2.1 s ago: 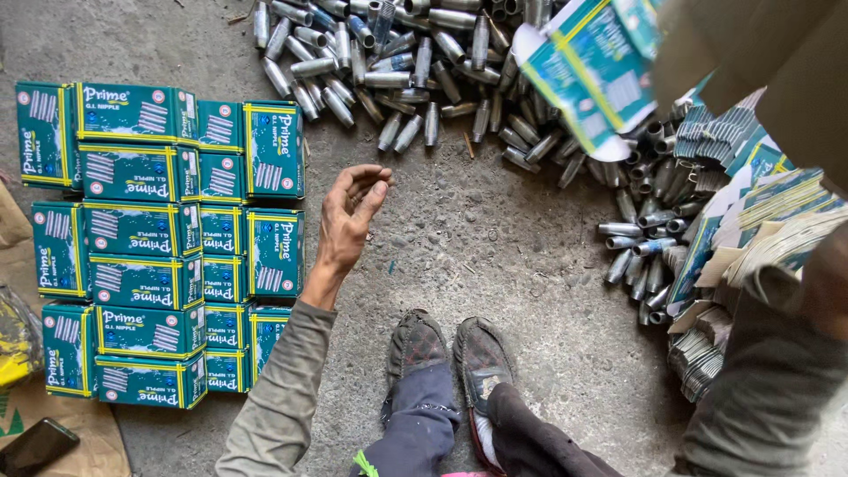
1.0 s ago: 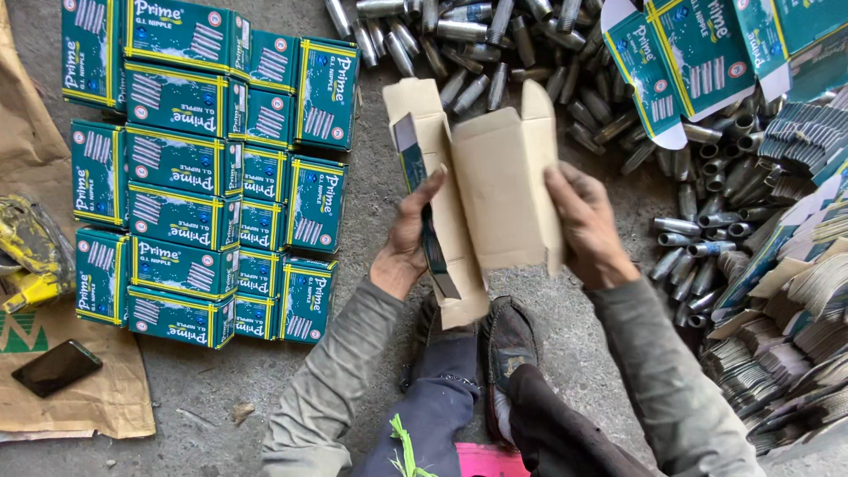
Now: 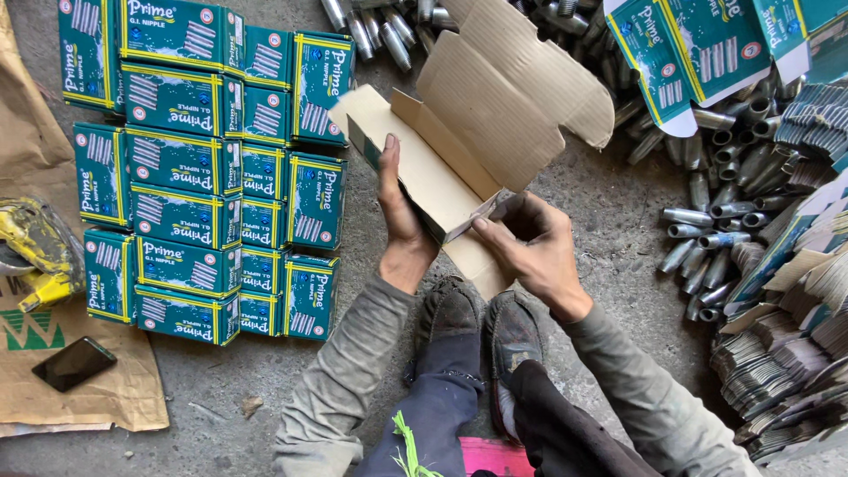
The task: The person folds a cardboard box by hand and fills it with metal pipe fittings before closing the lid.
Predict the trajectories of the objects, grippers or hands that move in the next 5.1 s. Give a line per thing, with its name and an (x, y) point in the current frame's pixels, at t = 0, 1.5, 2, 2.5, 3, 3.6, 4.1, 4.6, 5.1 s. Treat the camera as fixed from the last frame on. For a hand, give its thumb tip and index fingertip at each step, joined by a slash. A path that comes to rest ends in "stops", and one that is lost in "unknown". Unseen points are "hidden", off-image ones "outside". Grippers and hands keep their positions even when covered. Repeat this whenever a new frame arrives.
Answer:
teal Prime cardboard box: (453, 156) (405, 195) (419, 206) (473, 214) (494, 237) stops
left hand: (386, 128)/(405, 125) (466, 195)/(477, 199) (432, 220)/(414, 203) (437, 206)/(468, 180) (445, 205)/(450, 183) (453, 216)/(444, 208) (454, 220)/(447, 217) stops
right hand: (474, 224)/(490, 217) (485, 226)/(521, 182) (487, 237)/(506, 215) (473, 231)/(482, 229) (530, 231)/(549, 228) (716, 182)/(785, 171) (826, 166)/outside (778, 137)/(819, 122) (639, 185)/(680, 163)

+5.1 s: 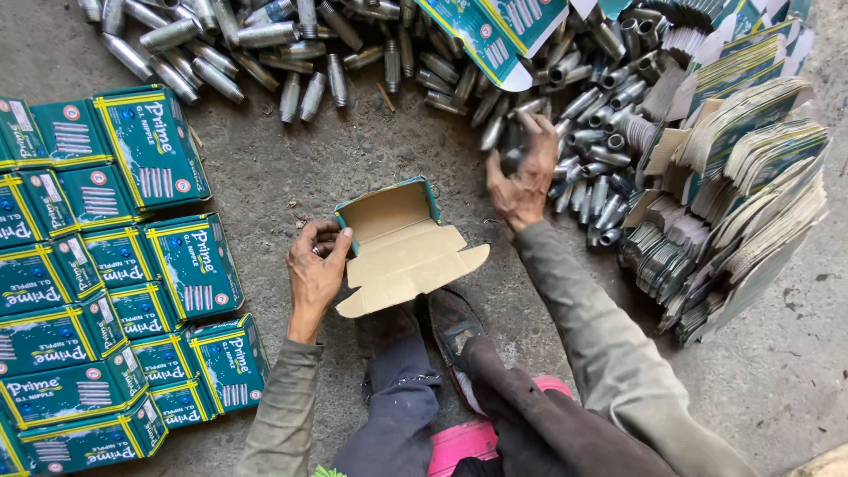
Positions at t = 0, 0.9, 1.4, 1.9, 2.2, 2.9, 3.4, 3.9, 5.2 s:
bunch of steel pipe nipples: hidden hidden (572, 151) (508, 156) (502, 171) (385, 220) (372, 218) (366, 219) (373, 219)
right hand: (501, 141)/(525, 111) (519, 165)/(540, 140) (588, 135)/(579, 126) (491, 165)/(500, 143) (480, 171)/(498, 170) (366, 227)/(378, 210) (373, 217)/(383, 201) (388, 215)/(402, 183) (501, 225)/(490, 204)

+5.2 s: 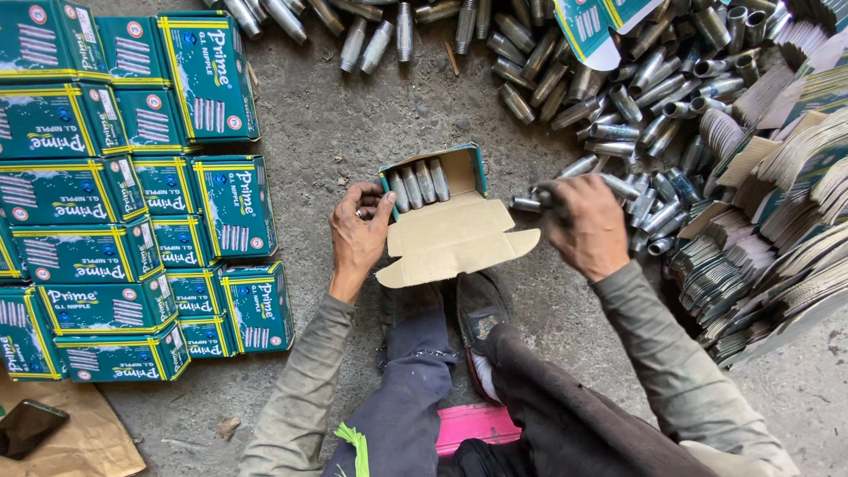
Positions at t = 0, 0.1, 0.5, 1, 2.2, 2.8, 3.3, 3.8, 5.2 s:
bunch of steel pipe nipples: (550, 199) (529, 204) (570, 163) (473, 173) stops
bunch of steel pipe nipples: hidden hidden hidden hidden hidden (584, 223) (519, 195) (453, 184) (421, 192)
left hand: (392, 193)/(381, 193) (392, 193)/(381, 193) (392, 193)/(381, 193) (391, 194)/(380, 193) (396, 196)/(386, 194) (404, 196)/(393, 196) (404, 196)/(393, 197) (393, 187)/(392, 195) (435, 187)/(401, 166)
right hand: (552, 214)/(545, 190) (539, 224)/(529, 198) (548, 176)/(555, 163) (478, 175)/(492, 159) (680, 97)/(657, 93) (573, 229)/(591, 213) (528, 210)/(526, 188) (447, 199)/(452, 186) (598, 180)/(635, 155)

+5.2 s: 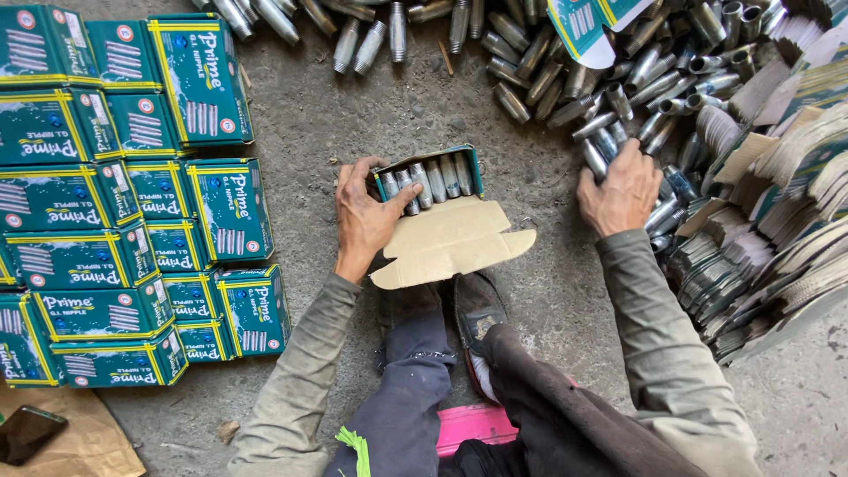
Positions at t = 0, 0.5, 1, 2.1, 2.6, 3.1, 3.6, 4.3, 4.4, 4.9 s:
teal Prime cardboard box: (433, 207) (432, 212) (433, 212) (435, 213) (431, 209) (429, 209) (427, 208) (426, 196) (425, 187) (419, 182)
bunch of steel pipe nipples: (405, 188) (404, 186) (402, 189) hidden (403, 188) (403, 188) (403, 188) (399, 185) (397, 174) (391, 168)
bunch of steel pipe nipples: (603, 148) (472, 168) (442, 174) (438, 182) (448, 178) (441, 180) (435, 181) (444, 175) (443, 165) (437, 161)
left hand: (419, 184)/(384, 162) (417, 186)/(383, 162) (392, 191)/(373, 163) (440, 209)/(426, 163) (377, 236)/(349, 182) (407, 229)/(376, 168) (408, 230)/(375, 167) (404, 223)/(383, 160) (403, 219)/(381, 151) (395, 220)/(355, 174)
right hand: (586, 174)/(623, 149) (460, 208)/(483, 167) (457, 180)/(465, 158) (440, 177)/(453, 175) (447, 183)/(474, 184) (441, 183)/(442, 182) (440, 182)/(440, 180) (466, 176)/(447, 142) (465, 177)/(450, 134) (463, 210)/(475, 164)

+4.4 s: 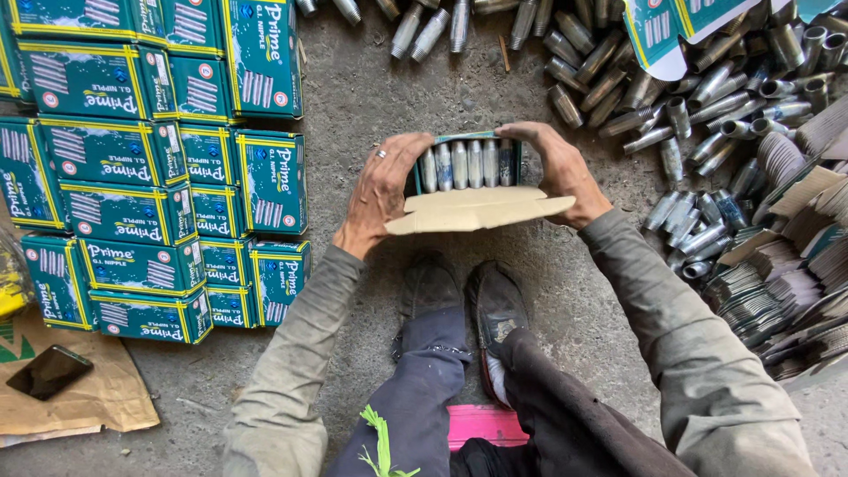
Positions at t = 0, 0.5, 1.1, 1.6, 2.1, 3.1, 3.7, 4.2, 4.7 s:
teal Prime cardboard box: (469, 183) (466, 177) (481, 170) (488, 142) (486, 142) (479, 147) stops
bunch of steel pipe nipples: (443, 167) (441, 160) (457, 150) hidden hidden hidden hidden hidden hidden
left hand: (442, 213)/(428, 142) (438, 212)/(404, 162) (455, 197)/(439, 178) (439, 148)/(410, 124) (445, 131)/(433, 123) (431, 174)/(433, 139) (428, 163)/(448, 156) (439, 144)/(404, 124) (441, 177)/(415, 112)
right hand: (511, 177)/(503, 132) (508, 210)/(526, 165) (515, 207)/(523, 167) (536, 158)/(549, 137) (528, 133)/(535, 128) (518, 167)/(529, 139) (514, 166)/(494, 151) (515, 139)/(548, 117) (513, 169)/(534, 111)

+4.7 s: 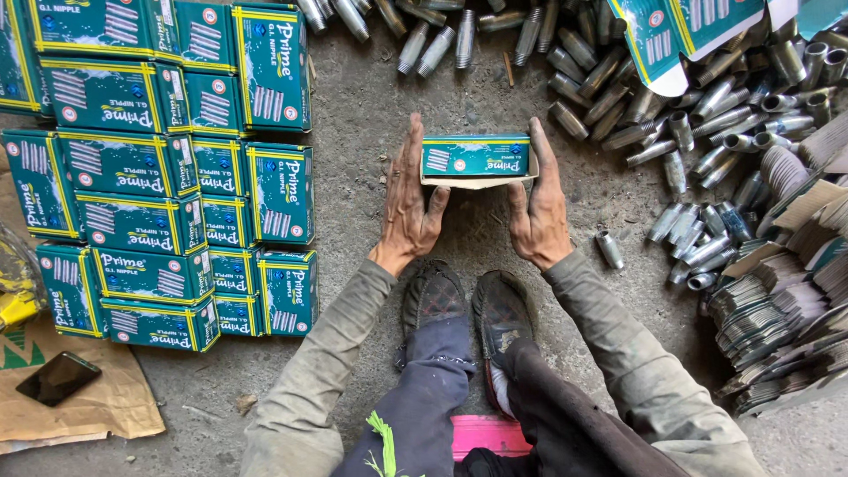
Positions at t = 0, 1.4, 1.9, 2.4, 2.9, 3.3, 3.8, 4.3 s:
teal Prime cardboard box: (476, 159) (475, 156) (476, 155) (465, 192) (288, 326) (260, 331) stops
left hand: (445, 190)/(419, 126) (436, 152)/(438, 133) (437, 141)/(438, 132) (435, 207)/(454, 165) (289, 347)/(293, 306) (265, 349)/(266, 309) stops
right hand: (515, 182)/(535, 126) (524, 146)/(522, 131) (520, 141)/(522, 131) (471, 208)/(495, 188) (417, 327)/(406, 274) (448, 305)/(443, 260) (454, 304)/(449, 261) (475, 285)/(475, 247)

